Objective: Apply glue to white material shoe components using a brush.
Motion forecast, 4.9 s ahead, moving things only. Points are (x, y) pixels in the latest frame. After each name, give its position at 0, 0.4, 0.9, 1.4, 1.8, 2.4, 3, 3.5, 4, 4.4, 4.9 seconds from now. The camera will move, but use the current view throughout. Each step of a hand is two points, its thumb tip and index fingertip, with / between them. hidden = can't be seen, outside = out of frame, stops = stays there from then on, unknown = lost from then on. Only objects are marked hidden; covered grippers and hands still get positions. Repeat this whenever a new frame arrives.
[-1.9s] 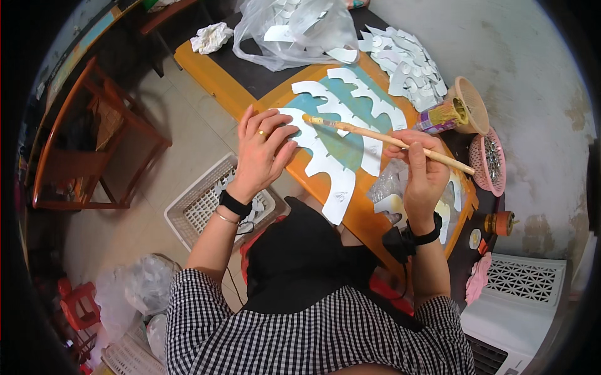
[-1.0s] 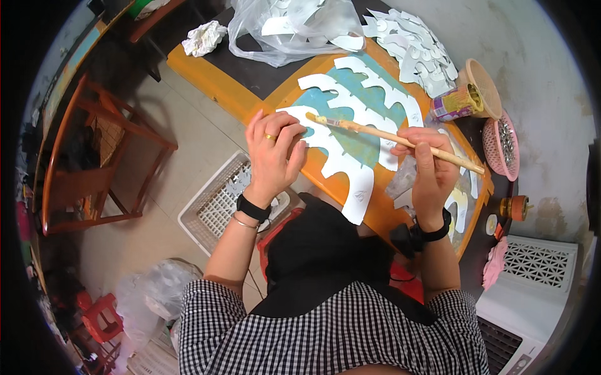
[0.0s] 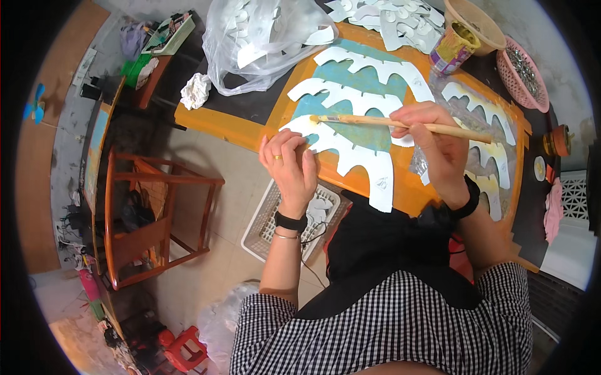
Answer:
long wooden-handled glue brush: (402, 123) (404, 132) (403, 141) (398, 169) (397, 167) (391, 190) (425, 197) (540, 42) (472, 11) (504, 21) (524, 34)
left hand: (307, 150)/(302, 140) (307, 149)/(303, 141) (307, 149)/(303, 140) (307, 149)/(305, 140) (316, 154)/(318, 150) (318, 157)/(320, 152) (317, 151)/(318, 150) (305, 139)/(310, 145) (292, 137)/(296, 145) (291, 135)/(294, 144) (291, 130)/(291, 138)
right hand: (410, 128)/(403, 126) (405, 138)/(402, 136) (412, 150)/(408, 150) (415, 185)/(407, 183) (414, 188)/(407, 185) (404, 218)/(402, 212) (436, 224)/(434, 217) unknown

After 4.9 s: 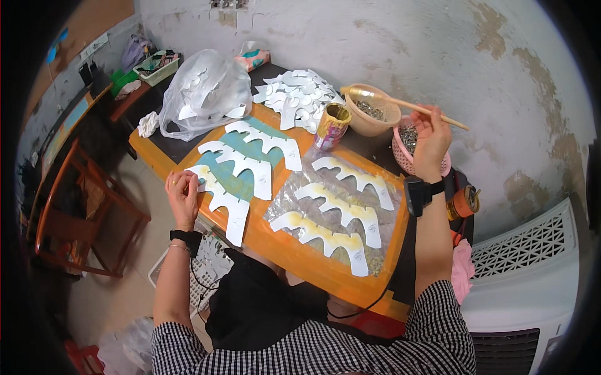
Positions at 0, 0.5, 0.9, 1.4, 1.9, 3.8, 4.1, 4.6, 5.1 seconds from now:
long wooden-handled glue brush: (407, 104) (358, 90) (269, 178) (260, 212) (256, 220) (401, 90) (365, 103) stops
left hand: (194, 178)/(194, 184) (200, 179)/(199, 180) (210, 206)/(211, 204) (219, 217)/(220, 214) (224, 220)/(219, 217) (221, 219)/(217, 216) stops
right hand: (434, 108)/(423, 107) (416, 99)/(398, 94) (286, 176)/(280, 171) (271, 218)/(265, 213) (262, 231)/(258, 225) (410, 82)/(404, 83) (361, 93)/(359, 99) (362, 97)/(361, 97) (373, 93)/(370, 97)

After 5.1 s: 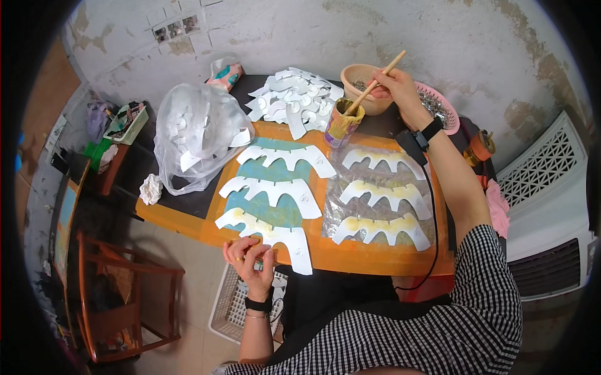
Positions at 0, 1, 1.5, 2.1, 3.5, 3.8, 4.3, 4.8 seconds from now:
long wooden-handled glue brush: (374, 84) (418, 59) (432, 59) (344, 177) (330, 187) (341, 196) (338, 194) (348, 204)
right hand: (375, 73)/(370, 77) (440, 46)/(433, 48) (467, 74)/(460, 70) (372, 152)/(365, 154) (355, 169)/(349, 167) (363, 172)/(357, 174) (361, 175)/(355, 175) (376, 186)/(370, 187)

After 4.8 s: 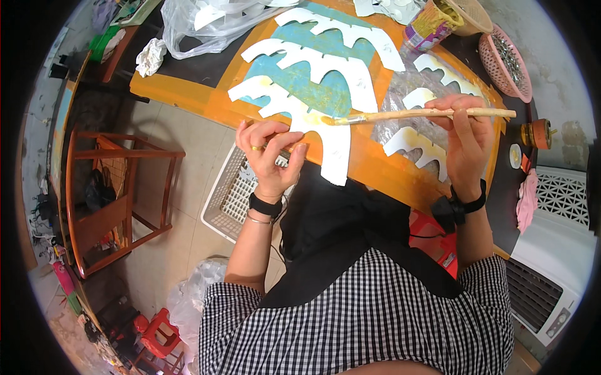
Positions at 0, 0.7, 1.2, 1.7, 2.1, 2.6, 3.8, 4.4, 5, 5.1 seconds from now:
long wooden-handled glue brush: (419, 112) (425, 124) (428, 151) (431, 161) (428, 159) (417, 156) (374, 134) (359, 137) (350, 131) (340, 135)
right hand: (462, 108)/(453, 105) (462, 120)/(454, 117) (454, 164)/(456, 162) (447, 173)/(449, 177) (444, 172)/(447, 178) (435, 171)/(438, 175) (394, 152)/(393, 157) (387, 170)/(397, 181) (380, 158)/(387, 174) (374, 158)/(380, 176)

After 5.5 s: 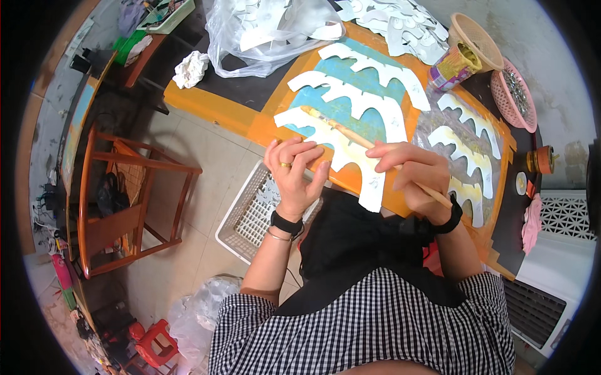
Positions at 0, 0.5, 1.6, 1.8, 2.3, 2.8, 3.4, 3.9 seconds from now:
long wooden-handled glue brush: (377, 150) (385, 155) (399, 190) (406, 190) (417, 204) (423, 197) (437, 208) (462, 216)
left hand: (326, 162)/(319, 153) (326, 161)/(320, 152) (324, 160)/(319, 151) (323, 159)/(319, 151) (320, 159)/(316, 151) (317, 157)/(315, 151) stops
right hand: (401, 173)/(407, 185) (408, 180)/(413, 194) (430, 239)/(425, 230) (430, 231)/(429, 230) (442, 233)/(444, 242) (446, 222)/(448, 234) (457, 231)/(458, 244) (483, 236)/(481, 251)

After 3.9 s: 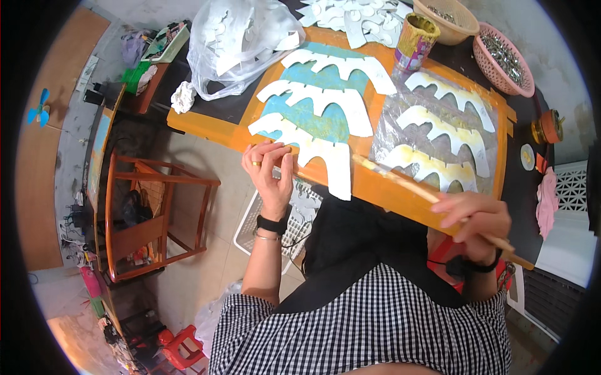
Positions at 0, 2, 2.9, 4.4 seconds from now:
long wooden-handled glue brush: (434, 200) (490, 39) (375, 28) (345, 58)
left hand: (290, 156)/(287, 151) (272, 112)/(276, 101) (278, 112)/(277, 101) (278, 111)/(277, 101)
right hand: (461, 220)/(465, 238) (519, 35)/(517, 36) (410, 10)/(409, 11) (355, 51)/(361, 47)

